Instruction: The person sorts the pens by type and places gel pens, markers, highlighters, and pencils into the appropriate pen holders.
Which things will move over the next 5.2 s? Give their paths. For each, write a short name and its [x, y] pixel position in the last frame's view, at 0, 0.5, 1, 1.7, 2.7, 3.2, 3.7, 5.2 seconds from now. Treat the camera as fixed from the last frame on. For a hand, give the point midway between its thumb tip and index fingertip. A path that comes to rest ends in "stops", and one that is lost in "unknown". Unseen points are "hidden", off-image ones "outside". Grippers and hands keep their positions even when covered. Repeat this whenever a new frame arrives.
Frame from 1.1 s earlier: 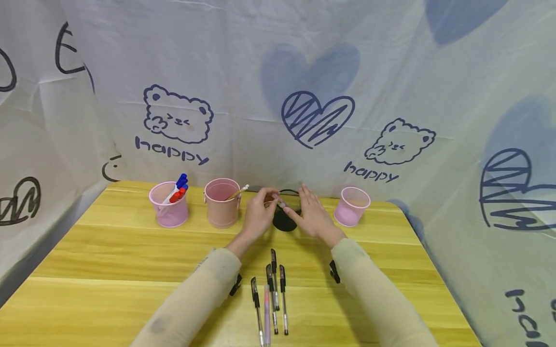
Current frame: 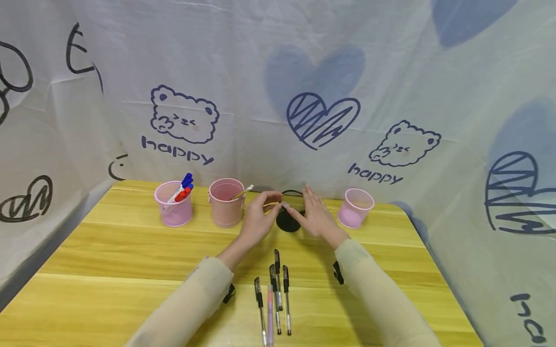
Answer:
pink and purple highlighter: [270, 316] [270, 316] [270, 316] [270, 316] [269, 315] [266, 313] [267, 313] [271, 291]
left hand: [279, 199] [277, 207] [278, 227] [279, 272] [272, 285] [268, 288] [270, 289] [275, 264]

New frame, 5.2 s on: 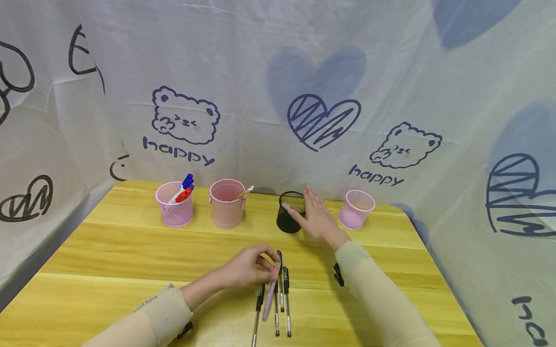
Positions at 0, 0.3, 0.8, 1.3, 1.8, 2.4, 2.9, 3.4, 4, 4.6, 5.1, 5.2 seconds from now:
pink and purple highlighter: [271, 292] [273, 281] [276, 253] [277, 214] [283, 191] [285, 200] [285, 204] stops
left hand: [275, 265] [277, 256] [275, 229] [273, 198] [279, 178] [281, 188] [281, 193] [282, 195] [281, 201] [272, 233] [267, 266] [265, 271]

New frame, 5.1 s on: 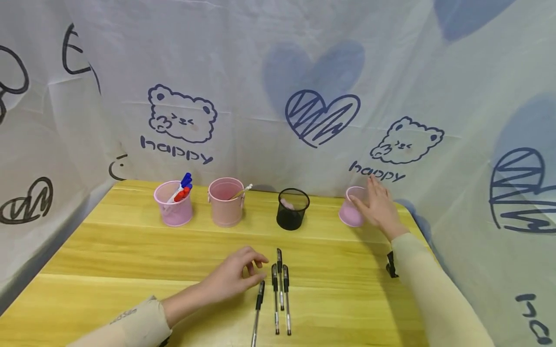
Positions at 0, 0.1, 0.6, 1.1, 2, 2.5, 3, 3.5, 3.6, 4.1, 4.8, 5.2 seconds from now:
small pink mesh pen holder: [354, 206] [354, 207] [352, 210] [346, 219] stops
black gel pen: [258, 311] [258, 311] [257, 313] [257, 312] [243, 311] [236, 306] [234, 295] [250, 273] [256, 268] [288, 233] [325, 195] [334, 196]
left hand: [266, 265] [265, 270] [263, 282] [264, 285] [256, 287] [255, 286] [256, 277] [268, 251] [273, 245] [298, 211] [316, 180] [325, 183]
right hand: [355, 186] [357, 187] [356, 197] [350, 205] [349, 206] unknown

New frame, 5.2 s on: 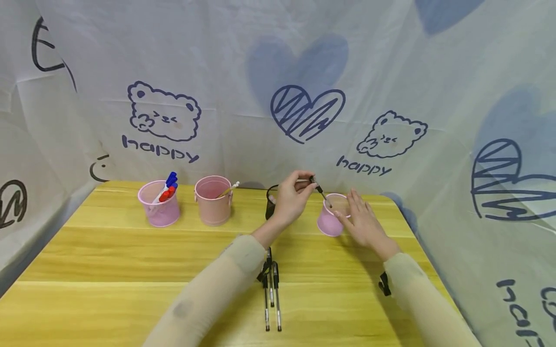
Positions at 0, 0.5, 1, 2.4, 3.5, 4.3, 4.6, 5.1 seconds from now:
black gel pen: [321, 192] [328, 207] [331, 213] stops
left hand: [312, 179] [320, 191] [325, 195] [319, 192] [283, 226] [269, 263] [266, 269] [267, 272]

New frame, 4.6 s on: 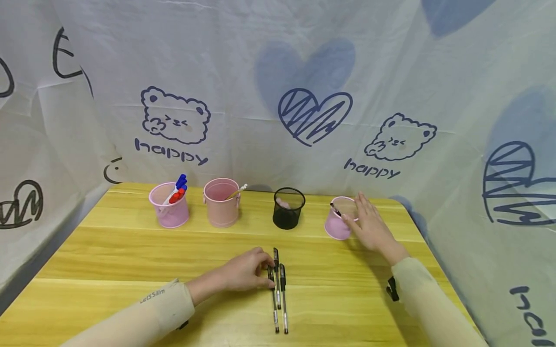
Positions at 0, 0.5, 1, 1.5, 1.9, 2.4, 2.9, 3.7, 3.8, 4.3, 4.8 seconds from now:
black gel pen: [274, 298] [270, 298] [270, 299] [264, 301] [253, 292] [251, 286] [257, 274] [286, 248] [291, 244] [315, 217] [322, 192]
left hand: [273, 271] [274, 273] [274, 273] [273, 274] [268, 273] [267, 269] [274, 256] [296, 224] [299, 220] [310, 197] [309, 177]

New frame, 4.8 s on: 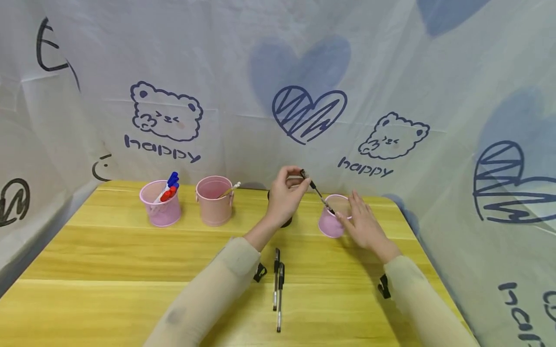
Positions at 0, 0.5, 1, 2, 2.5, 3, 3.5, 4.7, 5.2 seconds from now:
black gel pen: [316, 191] [322, 187] [325, 199] [328, 207] stops
left hand: [304, 176] [313, 176] [316, 187] [318, 194] [308, 194] [288, 206] [282, 225] [276, 256] [271, 261]

